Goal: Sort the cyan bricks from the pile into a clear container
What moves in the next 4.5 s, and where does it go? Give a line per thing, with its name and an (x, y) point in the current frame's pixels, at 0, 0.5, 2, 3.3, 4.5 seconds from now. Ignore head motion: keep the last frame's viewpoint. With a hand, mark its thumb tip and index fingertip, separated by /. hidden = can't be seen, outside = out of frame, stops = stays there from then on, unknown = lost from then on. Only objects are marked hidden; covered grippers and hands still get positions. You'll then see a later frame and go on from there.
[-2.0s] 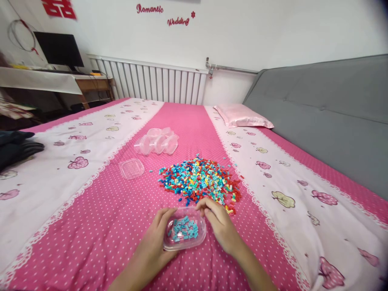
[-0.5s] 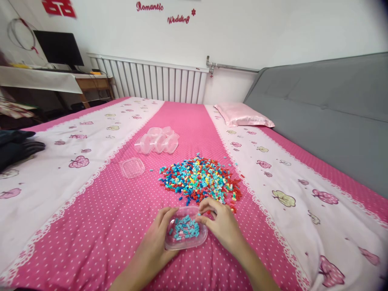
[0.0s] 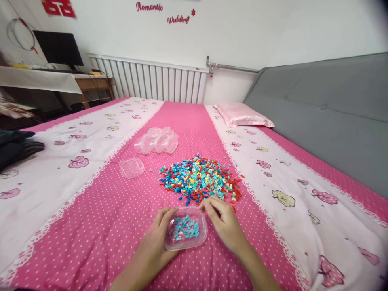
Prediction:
small cyan bricks: (209, 209) (219, 202) hidden hidden hidden
left hand: (178, 239)/(179, 211) (178, 239)/(179, 212) (185, 244)/(183, 213) (180, 237)/(172, 210) (177, 233)/(171, 206)
right hand: (205, 204)/(198, 211) (207, 201)/(213, 200) (189, 225)/(184, 228) (195, 222)/(191, 215) (220, 198)/(215, 197)

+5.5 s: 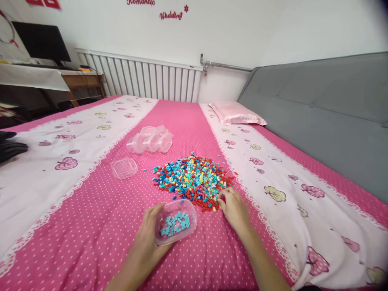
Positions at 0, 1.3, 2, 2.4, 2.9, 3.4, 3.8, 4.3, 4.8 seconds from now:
few small cyan bricks: hidden (223, 195) (222, 189) (220, 188) (221, 190) (222, 192) (228, 191) (214, 191) (199, 210)
right hand: (221, 198)/(218, 198) (220, 196)/(217, 193) (220, 188)/(219, 185) (218, 187)/(217, 185) (218, 193)/(214, 191) (216, 191)/(217, 191) (228, 188)/(227, 187) (214, 186)/(213, 189) (184, 215)/(188, 214)

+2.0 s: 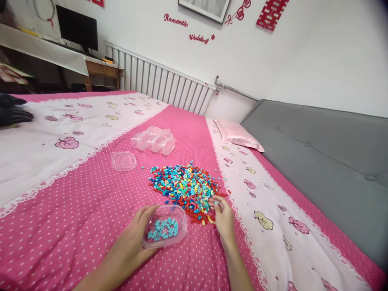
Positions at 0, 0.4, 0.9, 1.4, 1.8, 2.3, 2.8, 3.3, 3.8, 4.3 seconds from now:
few small cyan bricks: (215, 203) (214, 202) (214, 204) (214, 206) (222, 206) (209, 202) (191, 219) (186, 220) (192, 215) (197, 211)
right hand: (214, 201)/(213, 198) (212, 200)/(211, 198) (210, 207)/(206, 204) (209, 204)/(210, 204) (222, 203)/(220, 202) (211, 198)/(208, 201) (176, 220)/(179, 220) (178, 217)/(174, 224) (174, 222)/(173, 215) (195, 214)/(185, 208)

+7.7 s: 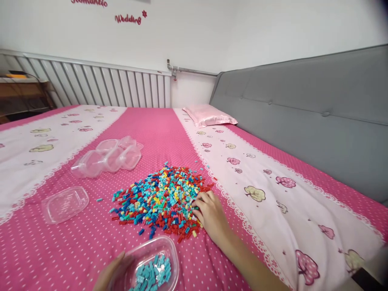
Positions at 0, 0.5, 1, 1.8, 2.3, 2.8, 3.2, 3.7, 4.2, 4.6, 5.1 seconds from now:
small cyan brick: hidden (197, 201) (161, 261) hidden hidden hidden hidden hidden hidden hidden hidden
small cyan brick: hidden hidden hidden hidden (196, 209) (190, 218) (175, 245) hidden hidden hidden hidden
right hand: (193, 210)/(190, 208) (199, 204)/(195, 204) (168, 250)/(165, 252) (208, 209)/(201, 209) (199, 213)/(195, 213) (194, 217)/(191, 213) (177, 246)/(174, 248) (165, 262)/(153, 253) (207, 209)/(203, 198) (197, 221)/(193, 223) (199, 219)/(195, 221)

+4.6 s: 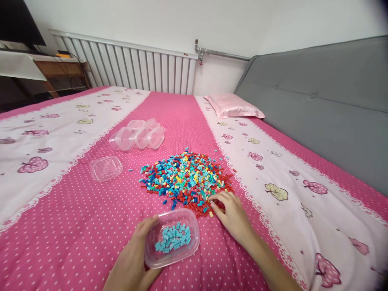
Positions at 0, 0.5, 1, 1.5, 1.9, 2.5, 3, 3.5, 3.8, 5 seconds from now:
handful of cyan bricks: hidden hidden hidden (209, 205) (215, 197) hidden hidden (216, 193) (221, 192) hidden
right hand: (213, 202)/(209, 202) (215, 200)/(211, 201) (212, 204)/(206, 203) (210, 208)/(209, 209) (218, 198)/(217, 199) (212, 199)/(208, 202) (210, 203)/(207, 205) (214, 193)/(216, 194) (222, 190)/(223, 189) (217, 200)/(215, 200)

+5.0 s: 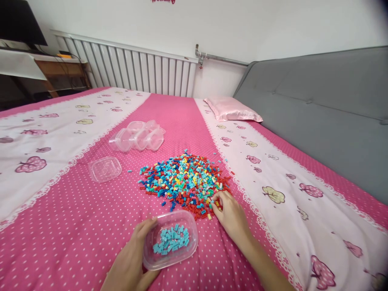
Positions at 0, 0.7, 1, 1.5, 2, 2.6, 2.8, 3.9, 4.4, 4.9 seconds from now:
clear plastic container with cyan bricks: (171, 239) (172, 241) (172, 241) (173, 240) (173, 241) (176, 246) stops
handful of cyan bricks: hidden hidden hidden (202, 218) (200, 225) (201, 228) (201, 229) hidden hidden hidden
left hand: (157, 253)/(155, 224) (157, 254)/(156, 225) (158, 256)/(157, 226) (160, 255)/(158, 226) (158, 255)/(157, 225) (160, 260)/(158, 228) stops
right hand: (215, 202)/(213, 202) (185, 230)/(181, 230) (195, 226)/(183, 219) (199, 217)/(198, 218) (193, 223)/(189, 225) (186, 235)/(178, 226) (190, 230)/(188, 225) (190, 235)/(176, 224) (211, 207)/(201, 208) (218, 198)/(211, 195)

